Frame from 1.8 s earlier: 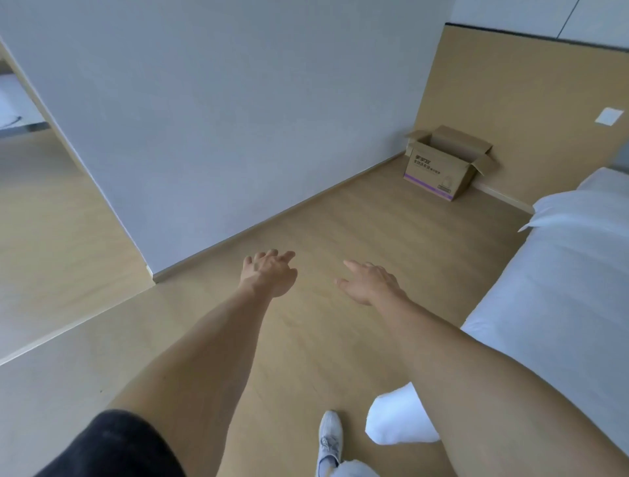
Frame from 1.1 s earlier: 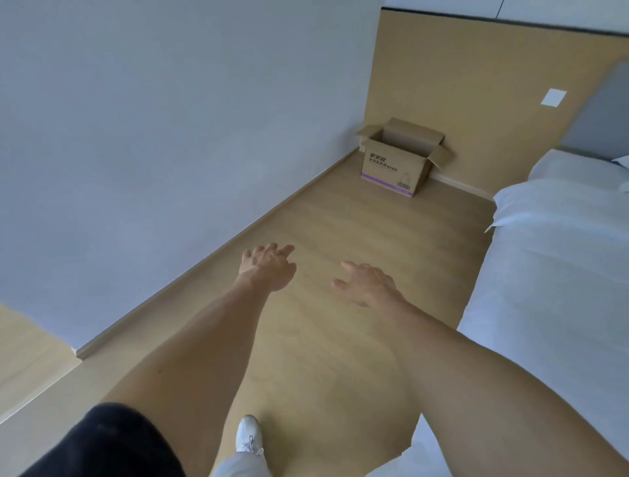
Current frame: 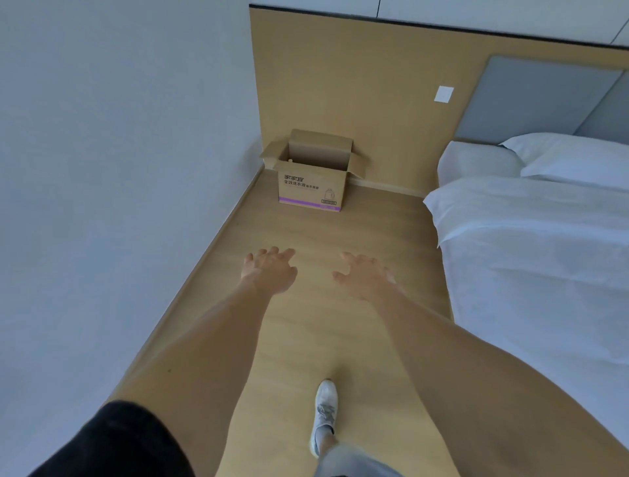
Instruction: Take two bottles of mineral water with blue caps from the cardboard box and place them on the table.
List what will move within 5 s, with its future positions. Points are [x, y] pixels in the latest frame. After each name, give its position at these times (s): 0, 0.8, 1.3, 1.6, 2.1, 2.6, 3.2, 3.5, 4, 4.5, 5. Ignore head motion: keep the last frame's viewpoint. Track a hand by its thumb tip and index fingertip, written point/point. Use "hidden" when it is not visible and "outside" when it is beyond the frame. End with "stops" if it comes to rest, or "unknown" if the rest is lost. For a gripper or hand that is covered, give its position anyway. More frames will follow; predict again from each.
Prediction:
left hand: [292, 266]/[291, 251] [310, 157]/[309, 151] [307, 118]/[308, 116] [306, 113]/[308, 111] [308, 106]/[308, 103] [317, 102]/[317, 101] [319, 108]/[320, 108] [320, 119]/[321, 120] [322, 155]/[323, 154] [326, 177]/[324, 174] [332, 181]/[328, 179]
right hand: [334, 272]/[344, 256] [330, 168]/[338, 162] [329, 127]/[337, 126] [325, 118]/[333, 116] [325, 112]/[330, 113] [335, 109]/[339, 112] [330, 112]/[337, 116] [329, 123]/[336, 127] [330, 158]/[337, 163] [337, 176]/[346, 179] [336, 177]/[344, 180]

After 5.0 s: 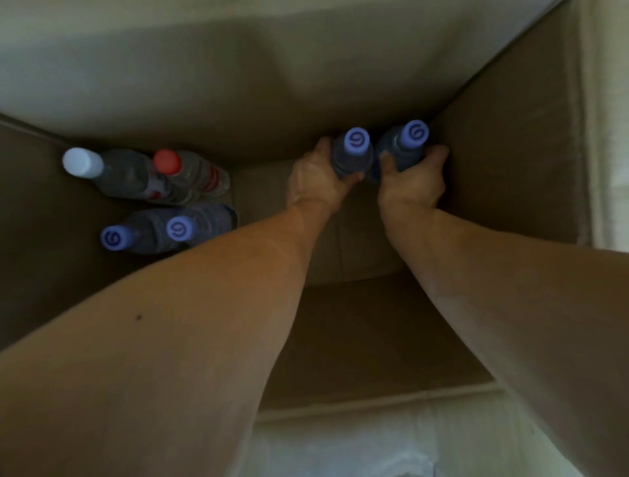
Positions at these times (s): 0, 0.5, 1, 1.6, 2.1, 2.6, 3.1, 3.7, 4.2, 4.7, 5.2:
blue-capped Ganten water bottle: [351, 157] [335, 167] [290, 215] [289, 206] [260, 229] hidden hidden hidden hidden hidden hidden
blue-capped Ganten water bottle: [400, 149] [383, 164] [335, 204] [341, 197] [351, 217] [424, 293] hidden hidden hidden hidden hidden
left hand: [362, 174]/[336, 145] [346, 184]/[322, 152] [297, 239]/[281, 195] [309, 219]/[290, 191] [284, 199]/[277, 200] unknown
right hand: [385, 150]/[424, 145] [375, 172]/[399, 146] [331, 227]/[344, 179] [333, 209]/[341, 183] [336, 208]/[324, 202] unknown

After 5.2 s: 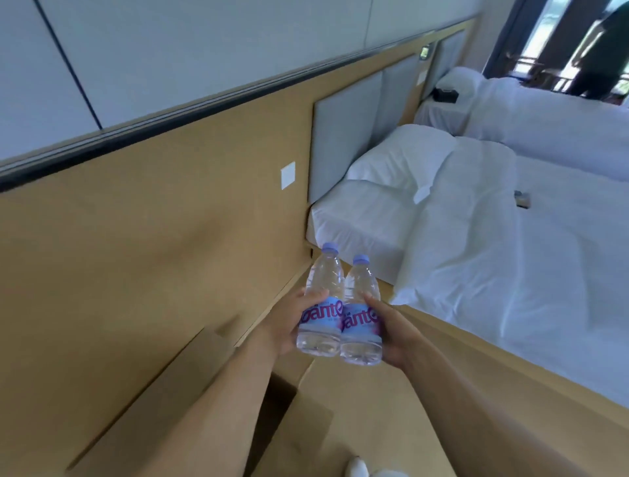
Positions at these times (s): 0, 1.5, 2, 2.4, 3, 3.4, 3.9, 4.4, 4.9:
blue-capped Ganten water bottle: [322, 301] outside outside outside outside outside hidden outside outside
blue-capped Ganten water bottle: [361, 312] outside outside outside outside hidden hidden hidden outside
left hand: [332, 294]/[337, 300] outside outside outside outside outside unknown
right hand: [356, 297]/[339, 309] outside outside outside outside unknown

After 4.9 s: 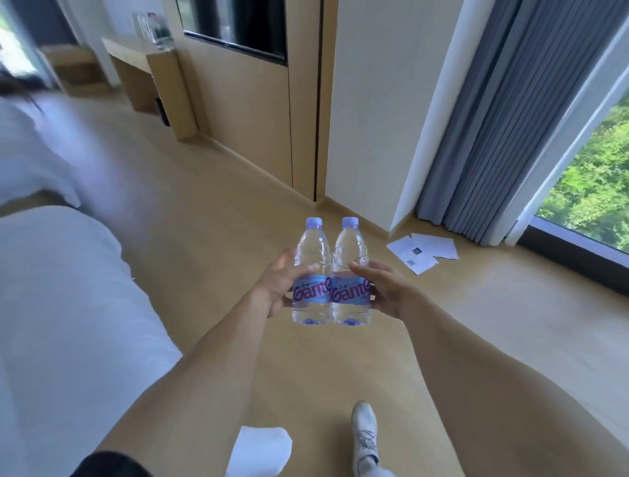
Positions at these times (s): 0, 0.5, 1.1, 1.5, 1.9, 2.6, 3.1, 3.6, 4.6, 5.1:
blue-capped Ganten water bottle: [312, 272] [295, 215] [234, 191] [186, 158] [155, 145] [126, 115] [115, 100] [91, 87] [72, 65] [64, 53]
blue-capped Ganten water bottle: [350, 272] [321, 212] [258, 184] [211, 152] [180, 143] [146, 112] [134, 101] [111, 88] [86, 63] [77, 51]
left hand: [320, 268]/[309, 253] [303, 208]/[291, 205] [238, 184]/[229, 184] [190, 150]/[183, 152] [158, 138]/[150, 140] [125, 105]/[118, 112] [115, 94]/[112, 98] [92, 81]/[89, 86] [71, 59]/[69, 64] [64, 48]/[63, 52]
right hand: [346, 266]/[349, 271] [320, 207]/[316, 212] [255, 179]/[254, 186] [206, 145]/[209, 157] [174, 137]/[176, 147] [139, 104]/[142, 118] [128, 95]/[132, 103] [103, 81]/[110, 92] [79, 57]/[85, 66] [71, 46]/[77, 53]

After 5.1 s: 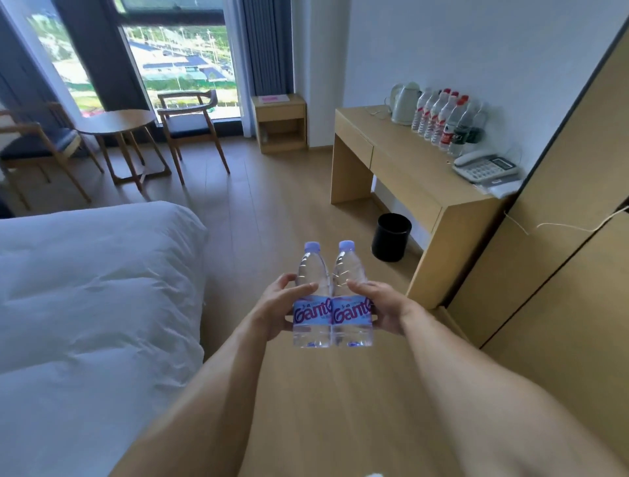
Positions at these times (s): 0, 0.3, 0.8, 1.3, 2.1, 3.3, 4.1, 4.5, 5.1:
blue-capped Ganten water bottle: [312, 296] [308, 241] [321, 175] [336, 141] [345, 97] [392, 76] [396, 82] stops
blue-capped Ganten water bottle: [351, 295] [342, 254] [342, 192] [355, 164] [367, 127] [412, 112] [413, 114] [411, 108] [414, 108]
left hand: [318, 289]/[308, 282] [315, 244]/[307, 241] [322, 183]/[316, 185] [340, 154]/[336, 158] [356, 119]/[356, 123] [397, 110]/[406, 107] [399, 117]/[409, 109] [403, 112]/[410, 104] [408, 110]/[414, 103]
right hand: [343, 285]/[343, 290] [337, 244]/[337, 251] [338, 179]/[338, 194] [351, 152]/[352, 168] [364, 120]/[368, 131] [405, 114]/[417, 113] [408, 116]/[420, 115] [412, 108]/[422, 103] [416, 109]/[424, 104]

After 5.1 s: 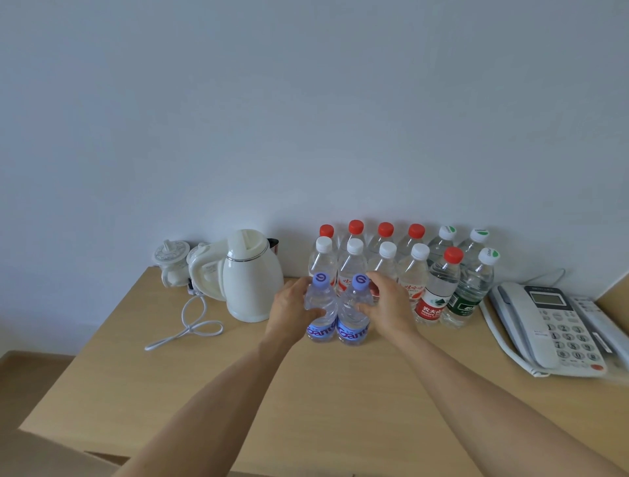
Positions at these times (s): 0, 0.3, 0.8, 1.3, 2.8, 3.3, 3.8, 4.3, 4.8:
blue-capped Ganten water bottle: [320, 309] [320, 310] [319, 326] [319, 326] hidden hidden hidden hidden hidden
left hand: [323, 313]/[316, 287] [323, 317]/[316, 288] [302, 254]/[300, 236] [407, 231]/[403, 215] unknown
right hand: [353, 306]/[361, 285] [353, 308]/[361, 286] [385, 270]/[383, 259] [458, 253]/[468, 247] unknown

